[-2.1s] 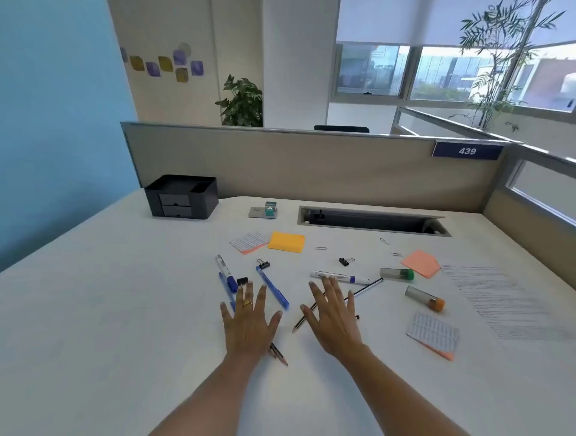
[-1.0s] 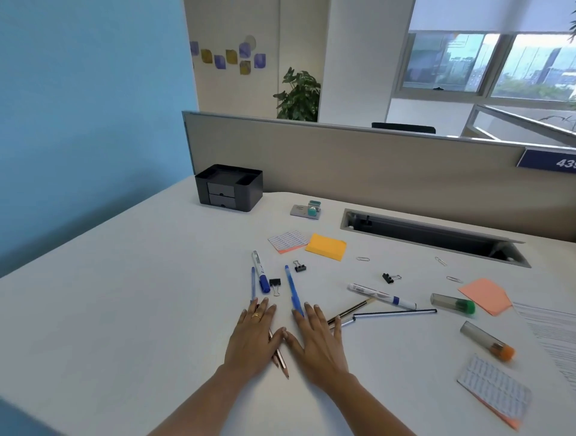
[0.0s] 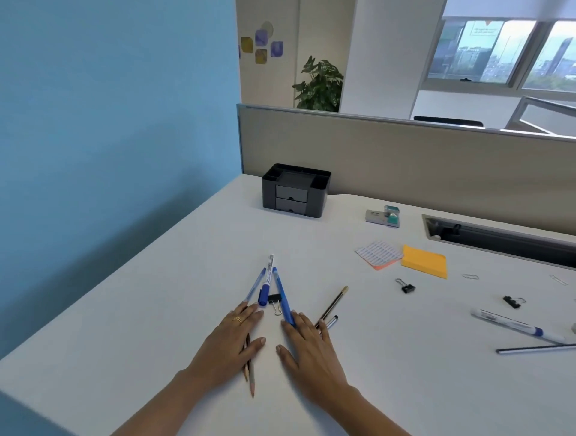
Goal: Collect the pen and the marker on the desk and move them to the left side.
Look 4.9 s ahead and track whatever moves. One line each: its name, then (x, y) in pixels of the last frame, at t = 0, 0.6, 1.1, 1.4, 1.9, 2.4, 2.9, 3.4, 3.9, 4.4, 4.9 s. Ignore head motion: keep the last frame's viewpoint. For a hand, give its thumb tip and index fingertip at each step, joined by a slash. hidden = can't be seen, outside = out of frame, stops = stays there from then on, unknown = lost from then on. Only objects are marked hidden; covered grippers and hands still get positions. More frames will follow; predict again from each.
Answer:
clear pen with blue cap: (255, 287) (184, 273) (165, 269) (172, 267) (183, 274) (177, 278) stops
white marker with blue cap: (267, 280) (192, 282) (188, 278) stops
solid blue pen: (283, 297) (203, 299) (188, 302) (191, 301) (193, 300) (200, 292) stops
pair of striped pencils: (248, 364) (170, 345) (156, 345) (154, 345) (150, 343) (157, 327) stops
black and gold pencil: (332, 307) (252, 297) (229, 304) (218, 301) (204, 291) (202, 300) stops
short striped pencil: (331, 323) (244, 313) (215, 335) (207, 352) (195, 339) (201, 327) stops
long dark striped pencil: (538, 349) (538, 349) (538, 349) (538, 349) (538, 349) (538, 349) (538, 349) (538, 349) (561, 347) (482, 306) (377, 275)
white marker with blue band: (517, 326) (517, 326) (517, 326) (517, 326) (517, 326) (517, 326) (517, 326) (517, 326) (507, 326) (431, 304) (335, 294)
black binder clip: (275, 299) (197, 302) (187, 300) stops
black binder clip: (407, 288) (407, 288) (407, 288) (407, 288) (407, 288) (407, 288) (407, 288) (407, 288) (410, 287) (384, 288) (293, 281)
black binder clip: (513, 302) (513, 302) (513, 302) (513, 302) (513, 302) (513, 302) (513, 302) (513, 302) (513, 302) (513, 298) (502, 291)
left hand: (260, 340)/(264, 300) (188, 311)/(191, 285) (178, 292)/(171, 276) (178, 288)/(177, 270) (176, 285)/(179, 268) (164, 289)/(164, 277) (277, 311)/(279, 293) (398, 333)/(391, 307) (428, 308)/(421, 279) (405, 307)/(391, 285) (308, 300)/(301, 276)
right hand: (280, 335)/(281, 340) (196, 341)/(201, 323) (204, 316)/(218, 294) (191, 322)/(211, 294) (179, 313)/(199, 283) (200, 325)/(219, 293) (293, 349)/(301, 319) (473, 345)/(478, 322) (481, 322)/(499, 306) (419, 309)/(420, 295) (319, 305)/(326, 293)

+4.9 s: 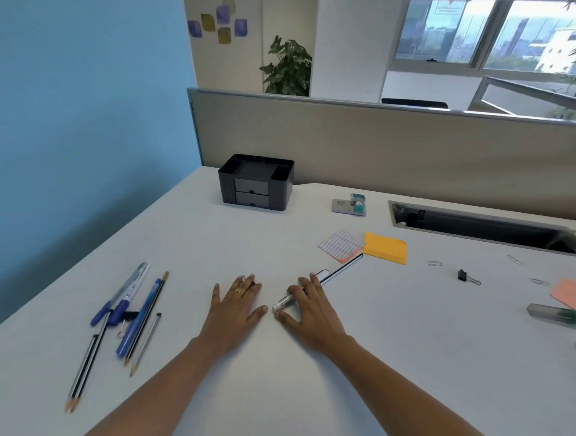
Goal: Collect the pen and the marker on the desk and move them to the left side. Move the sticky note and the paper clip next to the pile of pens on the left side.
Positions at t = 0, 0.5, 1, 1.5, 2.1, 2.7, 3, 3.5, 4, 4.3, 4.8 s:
long dark striped pencil: (340, 270) (240, 276) (200, 283) (192, 281) (178, 298) (174, 300) (174, 300) (174, 300) (174, 300) (174, 300) (182, 276)
white marker with blue band: (298, 293) (195, 324) (157, 339) (166, 316) (160, 328) (160, 313) stops
black binder clip: (251, 284) (212, 290) (170, 296) (170, 283) stops
black binder clip: (464, 276) (464, 276) (464, 276) (464, 276) (464, 276) (464, 276) (464, 276) (474, 280) (442, 270) (400, 271) (310, 278)
sticky note with handwriting: (341, 245) (341, 245) (341, 245) (341, 245) (341, 245) (341, 245) (341, 245) (341, 245) (336, 236) (303, 245) (213, 267)
yellow sticky note pad: (385, 248) (385, 248) (385, 248) (385, 248) (385, 248) (385, 248) (385, 248) (385, 248) (379, 250) (345, 260) (258, 282)
left hand: (264, 306)/(260, 278) (179, 304)/(180, 312) (158, 307)/(167, 282) (166, 305)/(167, 282) (163, 302)/(164, 281) (247, 311)/(246, 288) (312, 299)/(305, 276) (357, 263)/(347, 241) (369, 269)/(361, 247) (327, 279)/(326, 258) (237, 302)/(242, 282)
right hand: (277, 310)/(288, 293) (164, 352)/(185, 321) (158, 312)/(182, 287) (156, 327)/(179, 288) (147, 352)/(164, 308) (254, 326)/(269, 292) (360, 295)/(375, 279) (420, 266)/(439, 256) (398, 263)/(416, 254) (357, 270)/(377, 257) (265, 290)/(288, 267)

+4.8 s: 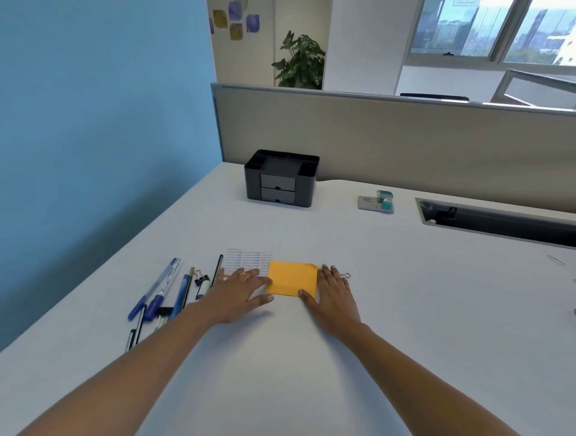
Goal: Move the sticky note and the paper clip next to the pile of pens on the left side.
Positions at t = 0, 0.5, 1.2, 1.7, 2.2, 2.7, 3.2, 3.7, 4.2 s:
clear pen with blue cap: (150, 291) (150, 291) (136, 309) (164, 270) (164, 270) (164, 270) (164, 270) (164, 270) hidden
white marker with blue cap: (163, 290) (163, 290) (178, 262) (175, 268) (175, 268) (175, 268) (175, 268) (175, 268) hidden
pair of striped pencils: (135, 334) (135, 334) (123, 392) (129, 379) (140, 374) (140, 370) (140, 370) (140, 370) hidden
long dark striped pencil: (216, 272) (225, 310) (199, 300) (199, 299) (199, 299) (199, 299) (199, 299) (199, 299) hidden
white marker with blue band: (203, 288) (189, 355) (182, 343) (182, 343) (182, 343) (182, 343) (182, 343) (182, 343) hidden
black binder clip: (345, 276) (319, 277) (266, 293) (234, 307) (207, 317) (206, 316) (208, 316) (208, 316) hidden
sticky note with handwriting: (247, 263) (217, 275) (224, 267) stops
yellow sticky note pad: (292, 279) (267, 281) (217, 297) (170, 305) (167, 308) (163, 310) (162, 311) (182, 323) hidden
left hand: (277, 299)/(274, 279) (227, 302)/(227, 283) (191, 279)/(189, 266) (168, 293)/(163, 278) (163, 284)/(160, 271) (153, 289)/(152, 277) (156, 305)/(147, 293) (393, 366)/(380, 333) (530, 394)/(508, 358)
right hand: (299, 287)/(320, 264) (280, 286)/(296, 265) (228, 318)/(243, 280) (212, 320)/(235, 287) (198, 321)/(205, 286) (210, 313)/(214, 285) (235, 326)/(242, 294) (387, 369)/(384, 335) outside

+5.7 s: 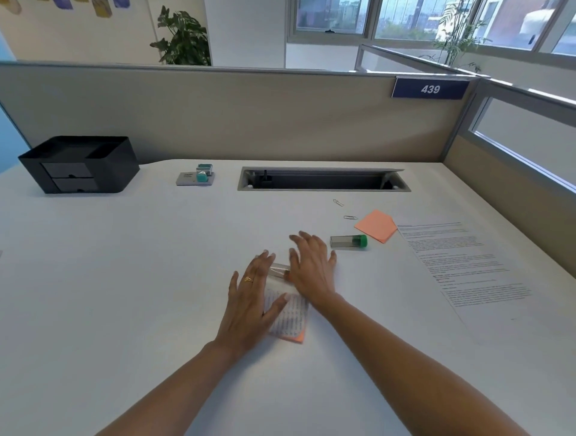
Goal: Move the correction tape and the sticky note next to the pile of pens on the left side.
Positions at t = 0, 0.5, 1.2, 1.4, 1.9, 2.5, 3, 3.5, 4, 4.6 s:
sticky note with handwriting: (288, 316) (290, 315) (259, 294) (238, 284) (240, 284) (241, 283) (241, 282) (234, 294) (156, 310) (141, 311)
salmon sticky note pad: (376, 226) (377, 222) (276, 237) (268, 236) (271, 239) (271, 239) (271, 239) (266, 254) (209, 277) (200, 284)
clear tube with orange cap: (282, 271) (280, 268) (232, 254) (212, 248) (213, 247) (214, 245) (212, 247) (206, 257) (124, 279) (100, 281)
clear tube with green cap: (348, 241) (344, 242) (264, 268) (263, 261) (267, 259) (267, 259) (267, 259) (256, 289) (182, 315) (173, 300)
metal paper clip: (350, 217) (350, 217) (257, 225) (240, 232) (238, 236) (238, 236) (238, 236) (238, 236) (238, 236) (207, 257)
left hand: (288, 293)/(276, 252) (302, 302)/(292, 261) (262, 277)/(244, 245) (242, 265)/(222, 238) (240, 265)/(224, 236) (240, 264)/(224, 239) (239, 264)/(223, 239) (226, 276)/(221, 247) (148, 293)/(148, 264) (128, 303)/(129, 268)
right hand: (293, 247)/(291, 233) (342, 229)/(357, 229) (262, 258)/(266, 253) (269, 245)/(269, 246) (316, 220)/(329, 209) (312, 212)/(328, 201) (245, 232)/(248, 224) (224, 262)/(234, 243) (164, 269)/(193, 252) (198, 249)/(228, 234)

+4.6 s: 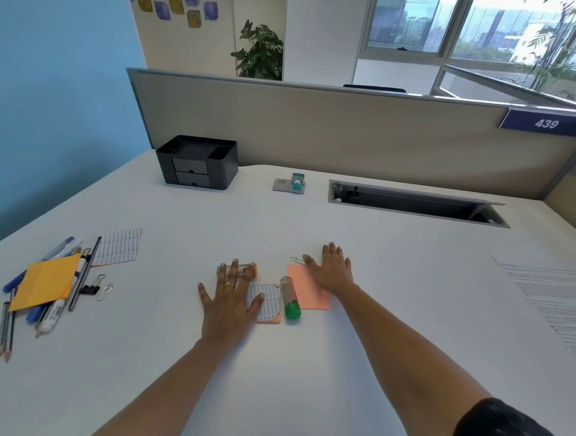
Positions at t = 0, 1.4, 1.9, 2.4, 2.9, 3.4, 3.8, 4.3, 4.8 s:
sticky note with handwriting: (117, 246) (117, 246) (117, 246) (108, 239) (114, 238) stops
yellow sticky note pad: (45, 281) (25, 272) (21, 278) (18, 279) (18, 280) (21, 279) (15, 280) (20, 280) (20, 280)
sticky note with handwriting: (264, 303) (96, 291) (92, 286) (82, 288) stops
salmon sticky note pad: (308, 288) (143, 264) (133, 266) (116, 262) (123, 264) (130, 267) stops
clear tube with orange cap: (238, 271) (114, 264) (102, 261) (83, 264) stops
clear tube with green cap: (290, 298) (122, 292) (120, 282) (108, 285) stops
metal paper clip: (297, 261) hidden hidden (125, 247) stops
left hand: (259, 294)/(250, 262) (56, 278)/(51, 271) (19, 283)/(0, 268) (14, 282)/outside (7, 281)/outside (2, 280)/outside outside (60, 317)/(39, 299) (278, 331)/(261, 302)
right hand: (305, 254)/(327, 244) (144, 254)/(169, 240) (131, 245)/(135, 237) (117, 243)/(120, 237) (134, 243)/(135, 236) (143, 244)/(143, 236) (150, 263)/(153, 253) (165, 308)/(180, 280) (319, 320)/(330, 294)

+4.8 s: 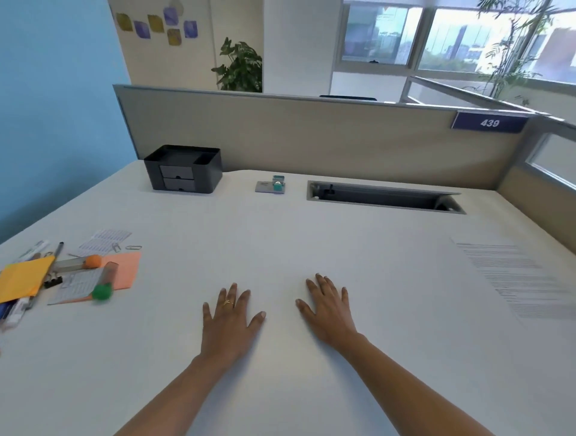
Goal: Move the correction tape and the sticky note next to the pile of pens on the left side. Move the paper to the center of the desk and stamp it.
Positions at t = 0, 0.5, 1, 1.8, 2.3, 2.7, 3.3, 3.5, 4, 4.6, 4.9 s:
printed sheet of paper: (520, 283) (520, 283) (504, 291) (478, 300) (427, 290) (346, 274) (318, 267) (316, 265) (310, 264) stops
left hand: (264, 307)/(248, 285) (394, 319)/(373, 291) (440, 309)/(419, 289) (464, 298)/(462, 302) (413, 291)/(414, 296) (321, 277)/(321, 285) (288, 294)/(280, 277) (280, 299)/(278, 278) (276, 300)/(282, 277) (267, 300)/(280, 275) (272, 299)/(280, 273)
right hand: (300, 297)/(309, 275) (459, 300)/(470, 286) (453, 292)/(461, 286) (485, 310)/(537, 303) (428, 303)/(470, 281) (366, 296)/(383, 275) (338, 292)/(352, 275) (337, 288)/(350, 273) (340, 289)/(346, 286) stops

